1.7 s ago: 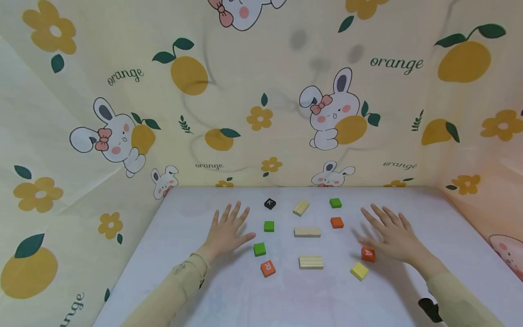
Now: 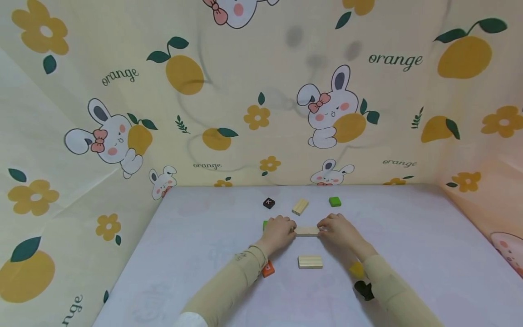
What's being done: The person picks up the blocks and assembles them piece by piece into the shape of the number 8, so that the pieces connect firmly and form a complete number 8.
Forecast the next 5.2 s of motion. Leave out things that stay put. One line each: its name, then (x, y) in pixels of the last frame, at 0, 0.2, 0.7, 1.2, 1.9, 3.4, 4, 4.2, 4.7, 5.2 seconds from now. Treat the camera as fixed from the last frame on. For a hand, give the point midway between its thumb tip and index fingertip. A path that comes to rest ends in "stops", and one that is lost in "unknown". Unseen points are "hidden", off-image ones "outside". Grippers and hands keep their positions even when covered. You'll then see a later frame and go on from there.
plain orange square block: (335, 221) (335, 221) (335, 221) (335, 221) (335, 221) (324, 223) stops
right hand: (323, 231) (323, 231) (323, 231) (327, 224) (343, 218) (330, 222) (328, 223) (328, 222) (338, 223) (360, 238)

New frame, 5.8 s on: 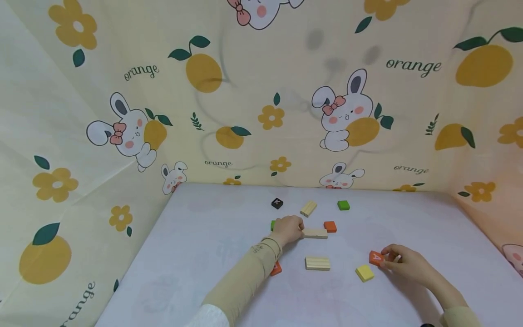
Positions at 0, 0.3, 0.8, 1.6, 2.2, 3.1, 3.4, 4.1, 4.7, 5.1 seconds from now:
orange block with letter A: (376, 258) (375, 258) (362, 251) (337, 245) stops
green square block: (274, 225) (274, 225) (274, 225) (274, 225) (274, 225) (274, 225) (274, 225) (277, 225) (287, 226) (295, 225)
left hand: (308, 233) (308, 233) (308, 233) (308, 234) (308, 234) (301, 226) (289, 223) (280, 226) (290, 227) (298, 227)
right hand: (385, 259) (383, 259) (368, 252) (346, 247) stops

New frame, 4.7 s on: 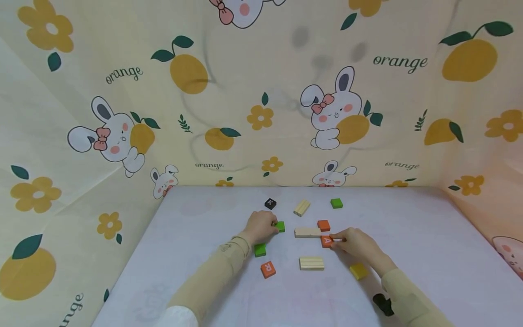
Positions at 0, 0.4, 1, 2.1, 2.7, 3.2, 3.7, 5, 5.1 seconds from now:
green square block: (260, 250) (260, 250) (260, 250) (260, 250) (260, 250) (261, 249) (267, 249) (290, 242) (291, 242)
left hand: (283, 228) (291, 227) (292, 225) (268, 248) (265, 249) (267, 249) (271, 251) (295, 246) (296, 246)

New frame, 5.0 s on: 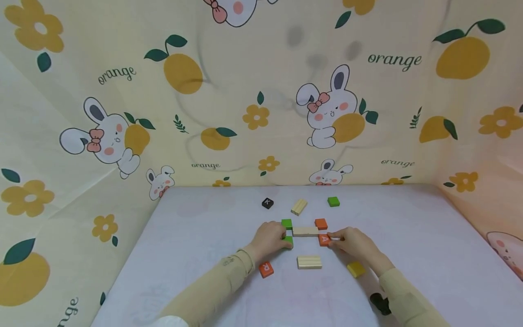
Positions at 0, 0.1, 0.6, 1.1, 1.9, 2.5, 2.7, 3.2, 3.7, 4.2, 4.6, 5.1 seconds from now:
yellow square block: (355, 269) (355, 269) (355, 269) (355, 269) (355, 269) (356, 267) (355, 268) (345, 260) (333, 252) (329, 251) stops
right hand: (333, 242) (333, 242) (333, 242) (334, 241) (346, 247) (363, 268) (363, 268) (352, 261) (339, 257) (336, 256) stops

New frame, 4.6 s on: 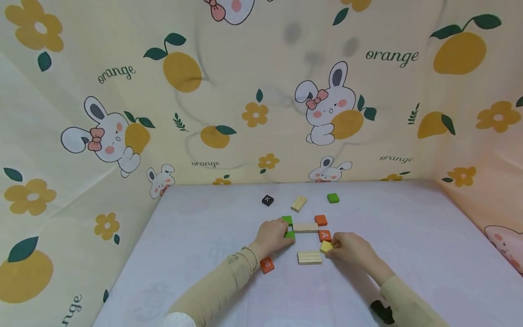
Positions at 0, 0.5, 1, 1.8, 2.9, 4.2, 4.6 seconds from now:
orange block with letter R: (267, 265) (267, 265) (267, 265) (267, 265) (268, 263) (290, 249) (292, 247)
left hand: (295, 238) (295, 237) (294, 237) (277, 258) (269, 266) (292, 253) (294, 253)

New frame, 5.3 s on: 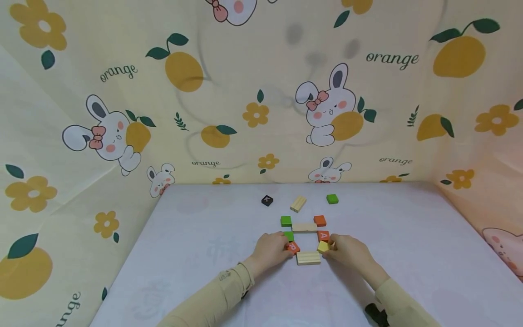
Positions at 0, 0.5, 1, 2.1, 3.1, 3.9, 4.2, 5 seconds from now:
right hand: (332, 253) (330, 251) (324, 252) (319, 258) (319, 257) (329, 229) (336, 216) (343, 201)

